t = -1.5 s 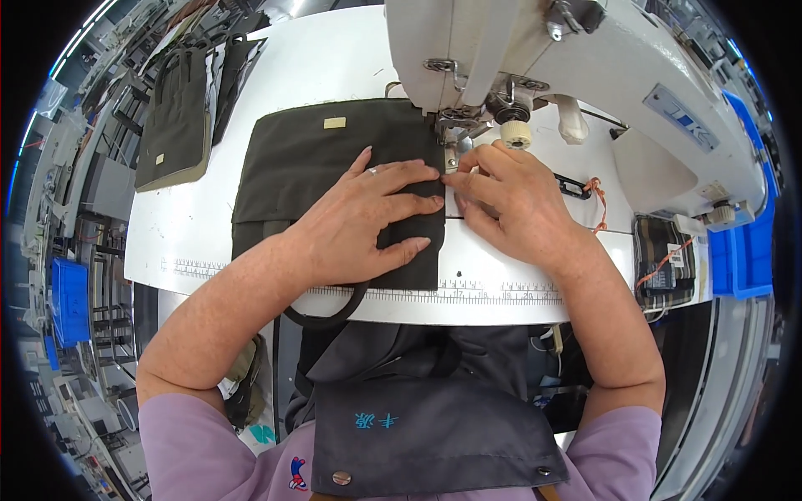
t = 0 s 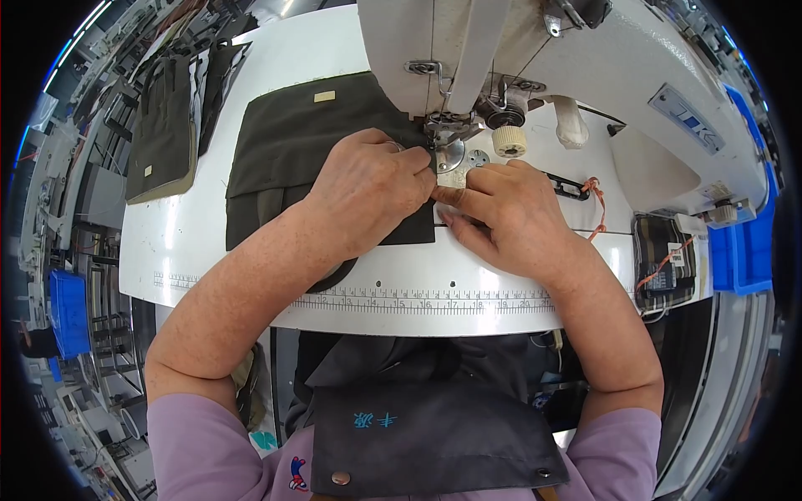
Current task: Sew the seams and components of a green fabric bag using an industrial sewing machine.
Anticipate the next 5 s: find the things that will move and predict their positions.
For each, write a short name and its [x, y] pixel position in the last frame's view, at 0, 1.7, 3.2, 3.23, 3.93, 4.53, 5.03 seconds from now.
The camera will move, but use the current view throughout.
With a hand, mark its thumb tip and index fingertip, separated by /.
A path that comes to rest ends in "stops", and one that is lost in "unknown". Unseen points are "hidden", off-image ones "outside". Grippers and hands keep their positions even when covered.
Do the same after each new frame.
dark green fabric bag with handles: [323, 163] [319, 124] [139, 340] [139, 345] [162, 375] [191, 371] [197, 365]
left hand: [413, 192]/[416, 180] [411, 156]/[412, 133] [89, 404]/[111, 409] [92, 406]/[113, 412] [121, 415]/[137, 418] [162, 384]/[166, 395] [187, 384]/[183, 390]
right hand: [451, 217]/[444, 199] [458, 200]/[454, 189] [480, 174]/[469, 168] [481, 173]/[470, 167] [496, 150]/[485, 142] [508, 148]/[497, 138] [513, 149]/[499, 137]

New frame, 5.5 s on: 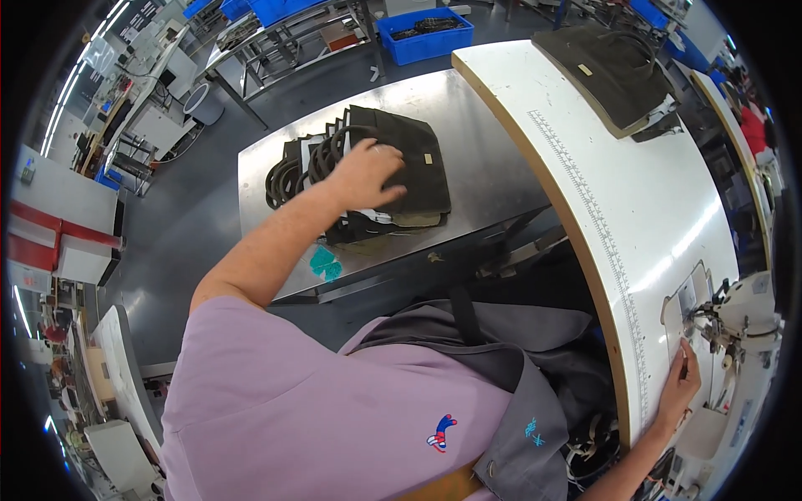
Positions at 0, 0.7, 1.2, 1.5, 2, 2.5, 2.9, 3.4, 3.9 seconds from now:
dark green fabric bag with handles: [396, 160] [351, 155] [295, 194] stops
dark green fabric bag with handles: [604, 78] [604, 78] [604, 78] [604, 78] [604, 78] [604, 78] [604, 78] [594, 59] [582, 66]
stack of green bags with white lining: [361, 188] [320, 181] [264, 220] stops
steel-topped cart: [395, 194] [395, 194] [390, 189] [380, 191] [363, 212] [356, 219] [457, 255] stops
left hand: [395, 187]/[396, 163] [358, 200]/[356, 164] [345, 268]/[373, 246] [336, 273]/[365, 249] [323, 297]/[350, 274] [302, 313]/[323, 291] [368, 274]/[387, 248] [636, 98]/[633, 81] [643, 94]/[634, 76]
right hand: [681, 354]/[683, 342] [680, 356]/[681, 346] [683, 354]/[684, 342] [685, 349]/[686, 337] [686, 345]/[687, 332] [683, 346]/[685, 333] [673, 350]/[678, 337] [658, 353]/[661, 343] [658, 361]/[664, 349]

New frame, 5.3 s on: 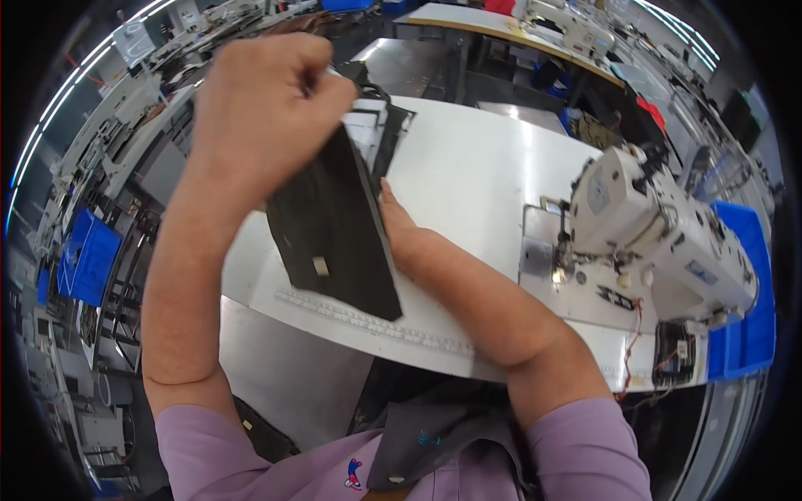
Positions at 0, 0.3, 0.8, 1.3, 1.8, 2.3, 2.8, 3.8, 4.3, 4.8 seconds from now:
dark green fabric bag with handles: [332, 225] [447, 328] [451, 303] [450, 310] [456, 311] [457, 311] [454, 311] [455, 310] [459, 296] [465, 284]
black thread snips: [615, 297] [615, 297] [615, 297] [600, 290] [554, 295] [553, 300] [553, 301] [552, 301] [558, 280] [568, 276]
left hand: [333, 86]/[306, 94] [522, 265]/[499, 259] [520, 298]/[516, 288] [521, 304]/[522, 297] [523, 308]/[525, 302] [521, 304]/[520, 297] [520, 298]/[517, 291] [512, 319]/[528, 296] [526, 291]/[532, 267] [531, 277]/[536, 254]
right hand: [348, 250]/[346, 208] [445, 381]/[426, 344] [597, 333]/[600, 316] [602, 301]/[601, 285] [551, 304]/[554, 284] [556, 309]/[556, 297] [557, 306]/[559, 299] [551, 309]/[554, 297] [550, 287]/[554, 273] [559, 280]/[567, 271]

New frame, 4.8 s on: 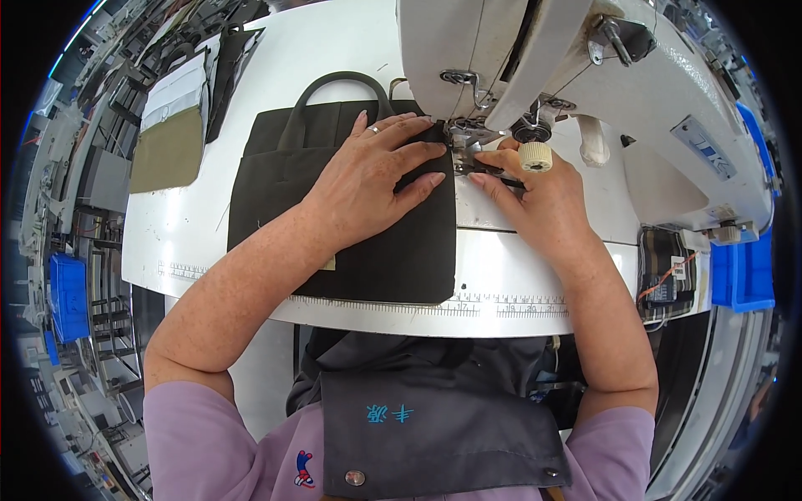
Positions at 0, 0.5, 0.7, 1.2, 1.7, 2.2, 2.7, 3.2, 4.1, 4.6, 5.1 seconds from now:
dark green fabric bag with handles: [345, 203] [342, 198] [343, 196] [342, 191] [340, 196] [343, 189] [347, 189] [335, 187] [346, 190] stops
black thread snips: [489, 172] [509, 167] [553, 166] [568, 137] [551, 156] [500, 160] [490, 181] [482, 182] [485, 173] stops
left hand: [432, 179]/[437, 146] [430, 176]/[433, 143] [432, 174]/[433, 142] [430, 174]/[433, 139] [431, 185]/[435, 146] [420, 166]/[422, 137] [434, 203]/[408, 198] [423, 189]/[410, 189] [414, 205]/[407, 199] [440, 242]/[432, 178] [435, 205]/[416, 188]
right hand: [476, 178]/[491, 165] [489, 172]/[500, 160] [509, 148]/[511, 140] [536, 110]/[524, 132] [510, 135]/[504, 136] [480, 167]/[502, 161] [476, 182]/[476, 169] [473, 184]/[470, 169] [483, 194]/[478, 185] stops

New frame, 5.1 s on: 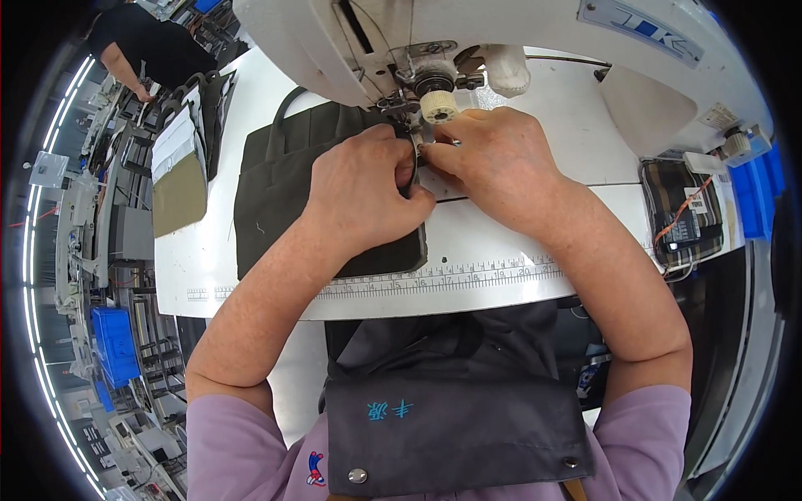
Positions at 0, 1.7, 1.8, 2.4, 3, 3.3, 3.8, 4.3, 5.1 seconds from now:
dark green fabric bag with handles: [326, 194] [323, 193] [323, 194] [324, 186] [319, 159] [319, 160] [318, 160] stops
black thread snips: [449, 143] [451, 152] [451, 155] [457, 192] [462, 166] [466, 214] [473, 232] [471, 217] [453, 234]
left hand: [413, 188]/[389, 177] [413, 252]/[413, 175] [415, 252]/[415, 174] unknown
right hand: [452, 167]/[452, 162] [454, 165]/[445, 145] [455, 170]/[443, 147] [462, 190]/[429, 163] [471, 171]/[441, 152] [458, 204]/[430, 194] [455, 226]/[438, 217] [445, 219]/[437, 198] [438, 208]/[425, 199]

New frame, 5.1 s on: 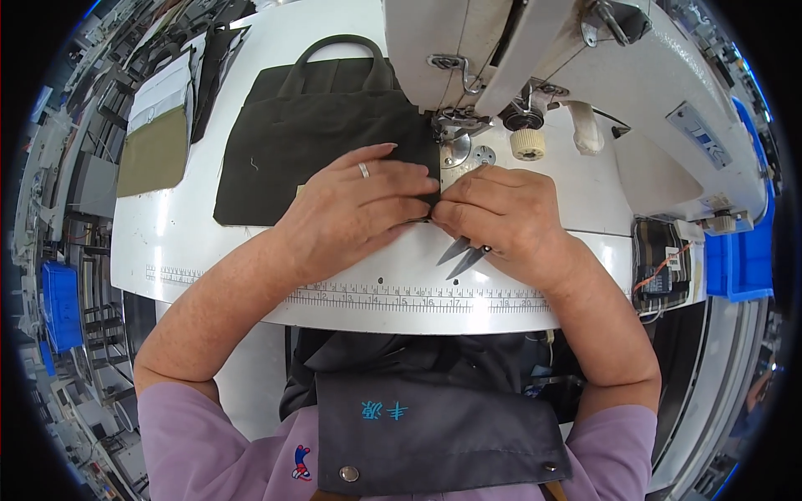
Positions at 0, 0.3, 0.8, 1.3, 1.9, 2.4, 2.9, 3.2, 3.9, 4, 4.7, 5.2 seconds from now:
dark green fabric bag with handles: [328, 144] [329, 143] [329, 122] [320, 104] [313, 214] [314, 221] [315, 219] [327, 239] [344, 225] [340, 225] [347, 236] [348, 234]
black thread snips: [465, 256] [465, 260] [470, 210] [480, 200] [475, 196] [471, 194] [477, 189] [473, 192] [486, 192] [494, 211] [466, 337] [468, 336]
left hand: [400, 222]/[420, 204] [383, 238]/[417, 223] [390, 196]/[428, 186] [383, 148]/[424, 141] [386, 181]/[414, 149] [399, 202]/[435, 161] [402, 191]/[434, 147] [417, 200]/[425, 148] [435, 172]/[424, 121] [436, 171]/[422, 120] [400, 333]/[409, 309] [402, 333]/[417, 320]
right hand: [453, 226]/[445, 215] [450, 234]/[450, 228] [472, 215]/[449, 183] [475, 202]/[454, 158] [471, 197]/[451, 156] [466, 194]/[449, 156] [477, 191]/[460, 159] [469, 190]/[453, 160] [488, 188]/[471, 172] [495, 208]/[484, 198] [416, 339]/[406, 335] [421, 332]/[418, 345]

